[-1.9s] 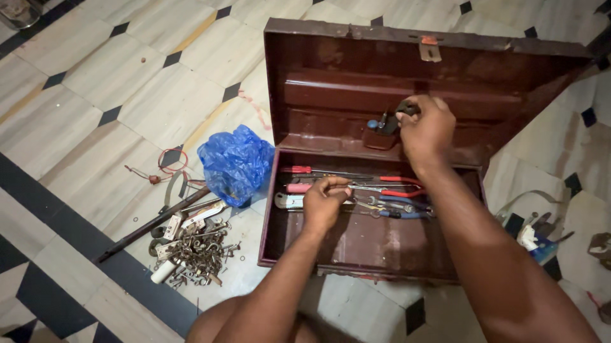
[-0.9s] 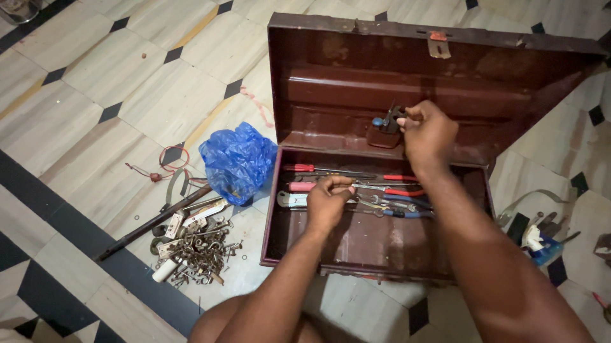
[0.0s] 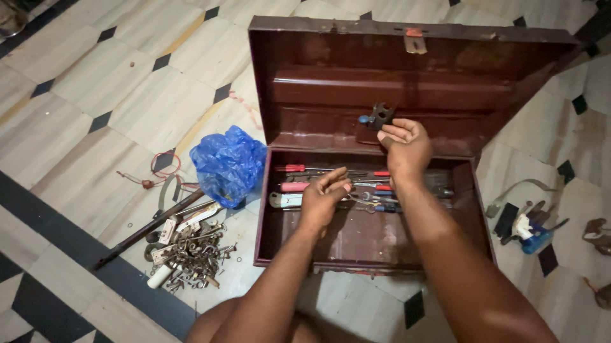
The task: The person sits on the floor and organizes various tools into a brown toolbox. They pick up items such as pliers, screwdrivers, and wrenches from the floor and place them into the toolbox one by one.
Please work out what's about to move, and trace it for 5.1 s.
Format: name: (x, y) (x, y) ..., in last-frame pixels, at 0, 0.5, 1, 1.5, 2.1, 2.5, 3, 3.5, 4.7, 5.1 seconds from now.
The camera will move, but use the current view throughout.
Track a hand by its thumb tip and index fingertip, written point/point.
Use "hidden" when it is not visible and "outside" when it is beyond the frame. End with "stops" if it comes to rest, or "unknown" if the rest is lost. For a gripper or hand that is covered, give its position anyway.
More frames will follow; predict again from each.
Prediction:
teal-handled screwdriver: (540, 238) (540, 238) (540, 238) (540, 238) (540, 238) (551, 246) (547, 268) (536, 293) (312, 188) (312, 192)
left hand: (347, 188)/(343, 169) (354, 192)/(352, 175) (385, 218)/(387, 206) (511, 274)/(507, 265) (520, 255)/(510, 243) (550, 261)/(534, 260) (535, 279)/(527, 273) (533, 309)/(530, 295) (294, 194)/(295, 180) (292, 198)/(293, 188)
right hand: (381, 136)/(394, 121) (387, 144)/(400, 127) (522, 239)/(524, 217) outside (562, 265)/(546, 260) (535, 264)/(522, 258) (531, 267)/(518, 269) (588, 280)/(569, 278) (341, 188)/(340, 186) (339, 189)/(339, 184)

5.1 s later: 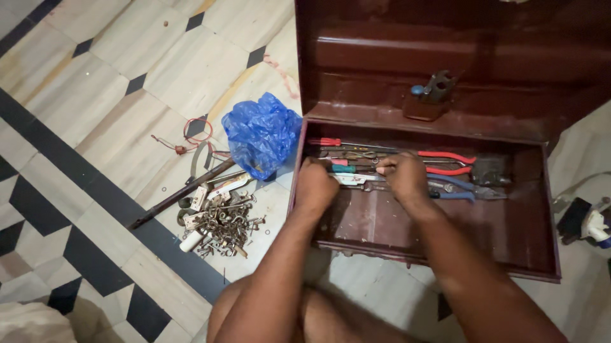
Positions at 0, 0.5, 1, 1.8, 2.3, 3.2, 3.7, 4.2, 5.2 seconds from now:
teal-handled screwdriver: (349, 170) (351, 164) (348, 145) (339, 148) (338, 149) (336, 152) stops
left hand: (327, 175)/(329, 164) (327, 173)/(333, 152) (340, 167)/(329, 138) (343, 172)/(322, 151) (349, 173)/(339, 162) (354, 169)/(342, 163) (350, 162)/(338, 157) (394, 184)/(387, 171) outside
right hand: (380, 169)/(380, 164) (384, 167)/(383, 163) (380, 147)/(381, 148) (373, 148)/(373, 142) (372, 153)/(370, 143) (375, 153)/(373, 141) (370, 158)/(372, 142) (457, 199)/(446, 180) outside

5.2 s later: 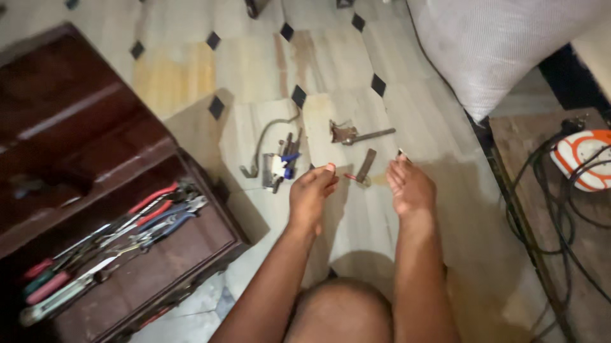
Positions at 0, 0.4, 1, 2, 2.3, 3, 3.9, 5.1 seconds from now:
flat rusty metal file: (366, 166) (362, 171) (358, 170) (216, 210) (151, 239) (195, 234) (214, 217) (218, 213)
left hand: (328, 168)/(334, 171) (355, 174)/(351, 171) (357, 175)/(355, 172) (176, 261)/(179, 239) (108, 277)/(106, 262) (155, 257)/(158, 257) (203, 227)/(197, 231) (204, 221)/(200, 222)
right hand: (405, 156)/(398, 155) (378, 173)/(374, 172) (374, 173)/(368, 169) (228, 209)/(225, 188) (168, 226)/(169, 219) (209, 220)/(207, 218) (207, 214)/(199, 204) (226, 216)/(220, 207)

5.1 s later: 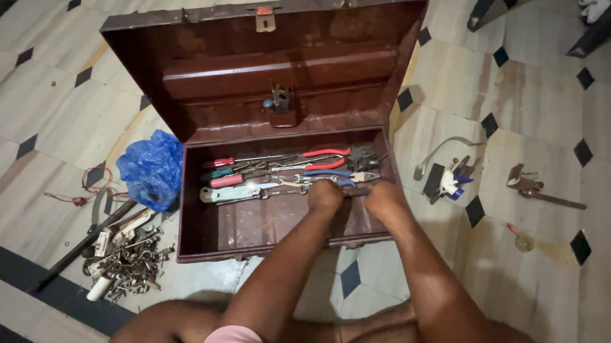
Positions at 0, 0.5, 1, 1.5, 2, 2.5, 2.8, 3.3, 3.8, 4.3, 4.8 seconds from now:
flat rusty metal file: (355, 191) (359, 192) (361, 191) (361, 190) (357, 189) (368, 197) stops
small round tape roll: (524, 243) (524, 243) (524, 243) (524, 243) (524, 243) (524, 243) (524, 243) (524, 243) (524, 243) (510, 241) (487, 223)
left hand: (344, 192)/(337, 191) (343, 187)/(342, 186) (341, 186)/(346, 190) (343, 189)/(349, 182) (339, 187)/(333, 190) (329, 182)/(332, 191) (383, 180)/(394, 186) (547, 209)/(548, 217) (494, 219)/(496, 233) (503, 229)/(503, 233) (476, 208)/(481, 225)
right hand: (371, 199)/(365, 188) (374, 200)/(375, 194) (350, 215)/(361, 207) (353, 216)/(365, 192) (359, 211)/(365, 198) (435, 187)/(427, 176) outside/(608, 190) outside (557, 232)/(524, 238) (535, 232)/(513, 238) (525, 233)/(506, 226)

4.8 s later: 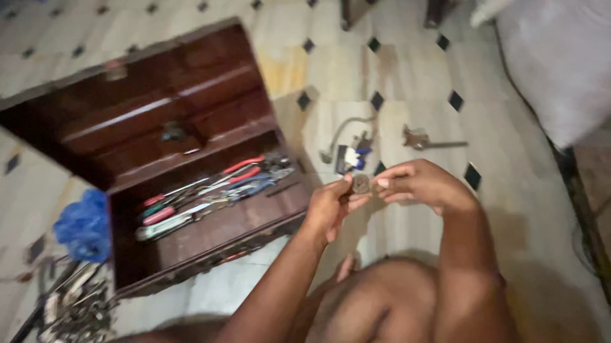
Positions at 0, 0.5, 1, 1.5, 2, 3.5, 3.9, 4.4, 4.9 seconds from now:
small round tape roll: (361, 184) (216, 218) (225, 206) (230, 198) (225, 193) hidden hidden hidden hidden
left hand: (349, 174)/(360, 186) (216, 213)/(223, 209) (223, 208)/(228, 202) (193, 207)/(193, 204) (192, 195)/(210, 202) (180, 204)/(183, 205) (217, 199)/(226, 198) (371, 176)/(373, 179) (418, 157)/(415, 149)
right hand: (385, 182)/(378, 181) (279, 167)/(279, 170) (237, 200)/(236, 197) (244, 195)/(245, 191) (231, 189)/(228, 187) (214, 190)/(213, 187) (333, 168)/(325, 162) (482, 159)/(476, 154) (469, 170)/(448, 172)

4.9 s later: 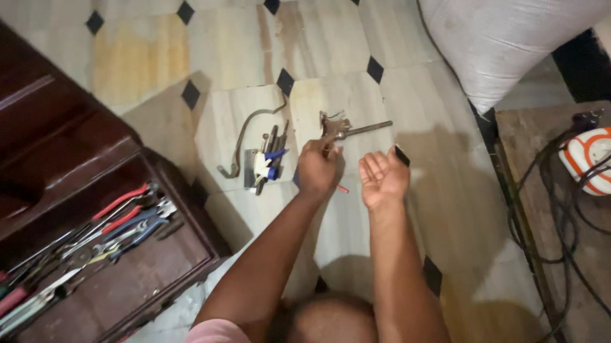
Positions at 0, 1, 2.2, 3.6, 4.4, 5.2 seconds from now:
long metal rod with socket head: (364, 130) (351, 139) (323, 192) (180, 222) (172, 225) (171, 225)
left hand: (334, 149)/(331, 139) (339, 150)/(334, 140) (297, 225)/(296, 216) (102, 274)/(106, 270) (107, 280)/(106, 265) (99, 273)/(98, 262)
right hand: (394, 150)/(375, 152) (394, 161)/(374, 161) (356, 193)/(346, 188) (169, 219)/(168, 215) (158, 232)/(158, 224) (156, 228)/(161, 217)

